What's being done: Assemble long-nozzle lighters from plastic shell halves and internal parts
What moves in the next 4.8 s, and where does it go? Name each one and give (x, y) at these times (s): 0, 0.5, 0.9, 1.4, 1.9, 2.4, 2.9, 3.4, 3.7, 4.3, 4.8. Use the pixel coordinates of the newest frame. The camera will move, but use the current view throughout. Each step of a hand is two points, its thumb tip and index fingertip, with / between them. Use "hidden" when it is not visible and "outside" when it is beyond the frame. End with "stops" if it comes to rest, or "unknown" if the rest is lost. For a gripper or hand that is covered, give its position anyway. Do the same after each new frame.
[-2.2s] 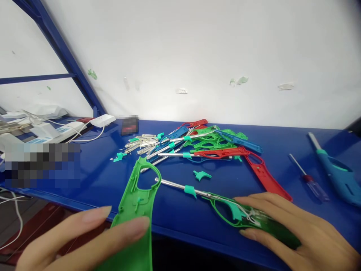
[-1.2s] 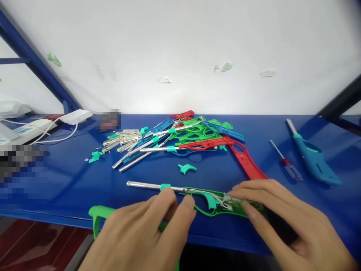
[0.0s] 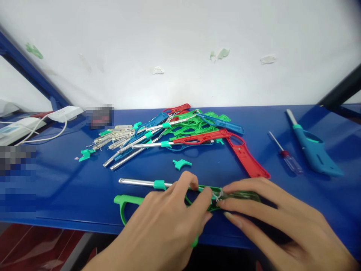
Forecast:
empty green lighter shell half: (156, 212) (159, 210) (159, 207) (158, 207) (160, 203) (160, 204) stops
left hand: (200, 209)/(208, 198) (199, 208)/(209, 202) (201, 209)/(209, 202) (200, 207)/(204, 198) (202, 207)/(201, 203) (202, 207)/(202, 204) (197, 207)/(200, 205) (201, 206)/(202, 205) (201, 208)/(203, 205) stops
right hand: (232, 215)/(217, 203) (234, 215)/(219, 202) (232, 212)/(218, 201) (235, 216)/(220, 206) (233, 215)/(219, 205) (234, 209)/(225, 197) (230, 202)/(221, 201) (227, 201)/(220, 200) (227, 198)/(222, 198) (228, 197)/(222, 195) (231, 197)/(226, 196)

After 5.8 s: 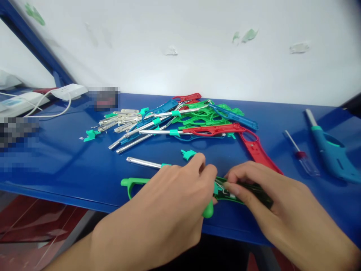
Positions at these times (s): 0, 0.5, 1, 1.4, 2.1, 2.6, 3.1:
right hand: (229, 182)/(230, 188) (230, 178)/(228, 188) (226, 179)/(224, 183) (243, 199)/(228, 183) (245, 210)/(227, 186) (248, 209)/(224, 189) (248, 203)/(224, 185)

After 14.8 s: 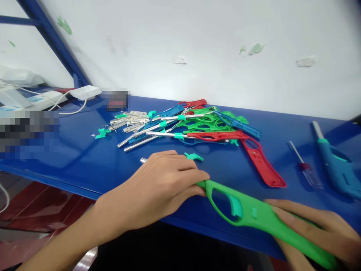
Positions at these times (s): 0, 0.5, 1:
empty green lighter shell half: (257, 213) (249, 204) (251, 206)
green lighter body with metal nozzle: (247, 215) (243, 208) (246, 211)
left hand: (207, 190)/(210, 182) (211, 192)/(220, 178) (212, 196)/(219, 185)

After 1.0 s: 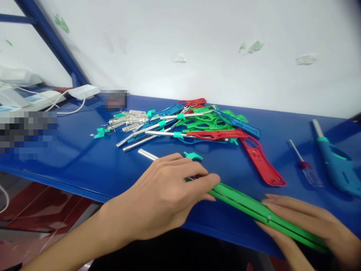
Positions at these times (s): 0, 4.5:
left hand: (211, 195)/(218, 184) (209, 187)/(216, 178)

